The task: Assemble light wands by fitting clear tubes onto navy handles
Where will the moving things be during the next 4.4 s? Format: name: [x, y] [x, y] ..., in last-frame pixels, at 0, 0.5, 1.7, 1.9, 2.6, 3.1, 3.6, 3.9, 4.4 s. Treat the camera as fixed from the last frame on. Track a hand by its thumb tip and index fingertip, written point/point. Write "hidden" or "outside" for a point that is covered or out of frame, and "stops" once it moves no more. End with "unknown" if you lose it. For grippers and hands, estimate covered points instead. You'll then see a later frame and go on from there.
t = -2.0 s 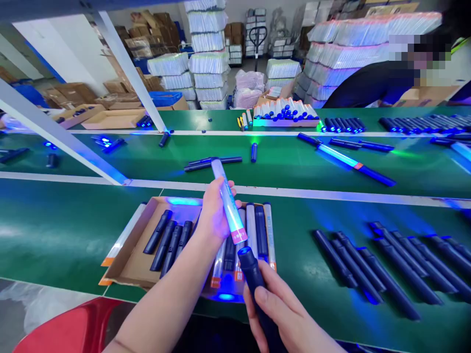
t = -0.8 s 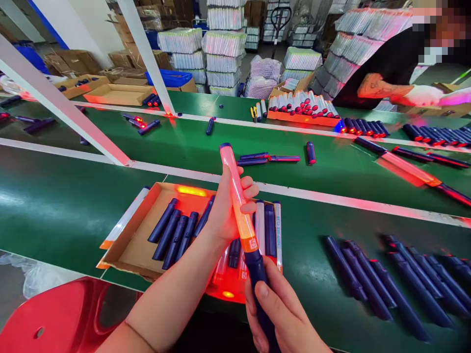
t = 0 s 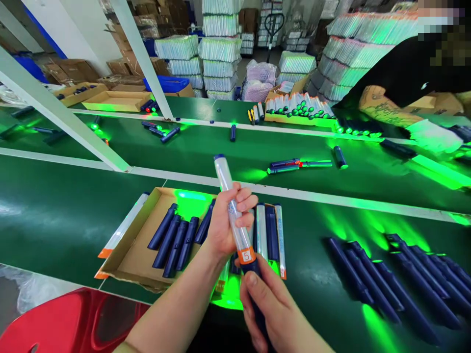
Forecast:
clear tube with orange band: [234, 209] [252, 136] [284, 152] stops
navy wand handle: [258, 299] [256, 157] [289, 179] stops
clear tube with orange band: [222, 278] [222, 278] [218, 228] [181, 218] [138, 225] [187, 224] [216, 218] [221, 212] [220, 214]
navy wand handle: [237, 255] [237, 255] [237, 255] [237, 255] [222, 248] [251, 269] [247, 310] [253, 306] [242, 315]
left hand: [241, 186]/[240, 190] [213, 219]/[211, 218] [204, 236]/[210, 238] [189, 221]/[192, 222] [146, 197]/[154, 199] [185, 194]/[196, 195] [207, 187]/[214, 188] [209, 180]/[220, 186] [212, 180]/[221, 191]
right hand: [246, 260]/[237, 259] [253, 160]/[255, 158] [208, 277]/[203, 276] [200, 277]/[182, 278] [222, 270]/[218, 267] [245, 280]/[253, 229] [235, 314]/[231, 277] [238, 290]/[233, 276] [236, 296]/[223, 292]

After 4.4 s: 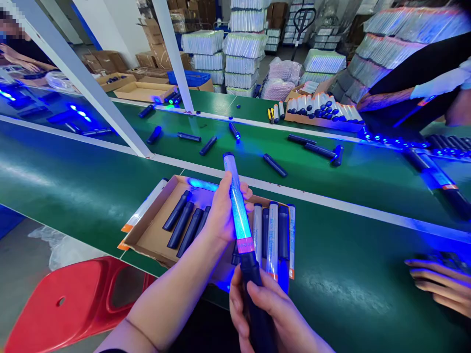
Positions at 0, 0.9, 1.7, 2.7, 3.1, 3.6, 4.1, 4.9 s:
clear tube with orange band: [238, 203] [233, 206] [415, 159] stops
navy wand handle: [256, 297] [247, 289] [444, 191] stops
clear tube with orange band: [258, 233] [258, 233] [258, 233] [258, 195] [263, 196] [257, 189] [259, 198] outside
navy wand handle: [208, 146] [208, 146] [267, 156] [326, 332] [301, 301] [294, 281] [278, 283] hidden
navy wand handle: [155, 135] [155, 135] [155, 135] [155, 135] [155, 135] [155, 135] [155, 135] [320, 167]
left hand: [232, 170]/[240, 182] [231, 176]/[235, 192] [231, 238]/[231, 240] [255, 177]/[253, 175] [258, 170]/[261, 179] [250, 164]/[254, 172] [267, 180]/[260, 188] [242, 219]/[241, 222]
right hand: [249, 281]/[234, 277] [235, 265]/[230, 286] [270, 152]/[276, 151] [287, 284]/[268, 272] [268, 273]/[254, 271] [271, 267]/[255, 268] [258, 259]/[249, 274] [313, 166]/[317, 166]

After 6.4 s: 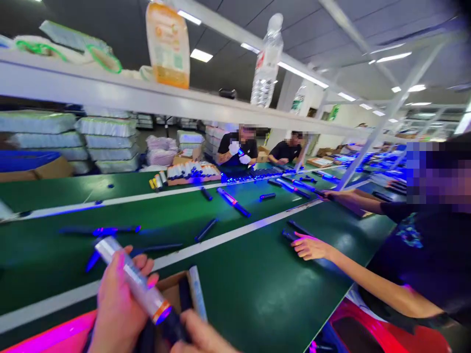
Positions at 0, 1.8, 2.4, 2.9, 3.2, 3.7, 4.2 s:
clear tube with orange band: hidden [155, 227] [168, 224] stops
navy wand handle: [177, 331] [178, 258] [190, 239] stops
clear tube with orange band: [197, 292] [197, 292] [197, 292] [200, 282] [215, 285] [145, 293] [146, 289]
navy wand handle: hidden [186, 233] [224, 253] [217, 280] [211, 307] outside outside
right hand: [182, 329]/[178, 336] [169, 255]/[173, 262] [219, 258]/[219, 252] unknown

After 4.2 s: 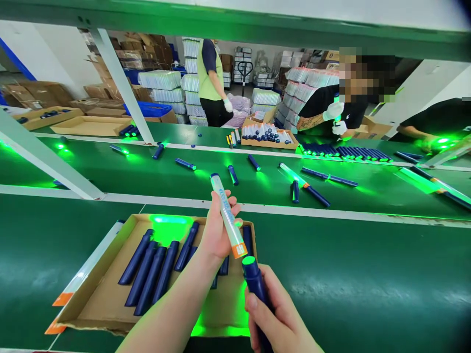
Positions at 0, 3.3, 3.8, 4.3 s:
clear tube with orange band: [228, 216] [323, 142] stops
navy wand handle: [259, 299] [344, 155] stops
right hand: [245, 289]/[242, 275] [368, 171]/[365, 176] unknown

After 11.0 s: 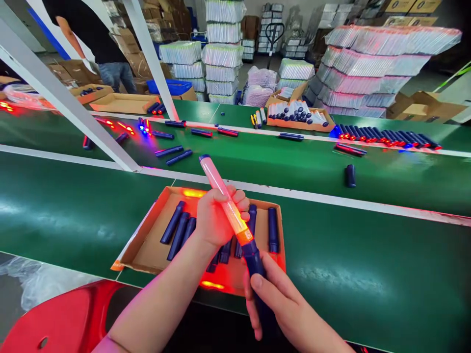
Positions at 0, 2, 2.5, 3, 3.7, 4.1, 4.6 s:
clear tube with orange band: [226, 200] [369, 166] stops
navy wand handle: [261, 289] [392, 189] stops
clear tube with orange band: hidden [136, 237] [245, 222] [313, 268] [212, 224] [197, 218] [195, 219]
navy wand handle: [252, 220] [252, 220] [252, 220] [252, 220] [252, 235] [258, 233] [231, 301]
left hand: [230, 199]/[230, 195] [130, 242]/[133, 248] [240, 251]/[237, 233] [264, 215]/[257, 209] [205, 186]/[214, 196] [181, 194]/[185, 200] [181, 188]/[187, 186]
right hand: [250, 274]/[242, 268] [262, 167]/[265, 168] [236, 228]/[235, 218] [315, 248]/[306, 236] [252, 222]/[256, 219] [256, 222]/[253, 213] [217, 294]/[209, 270]

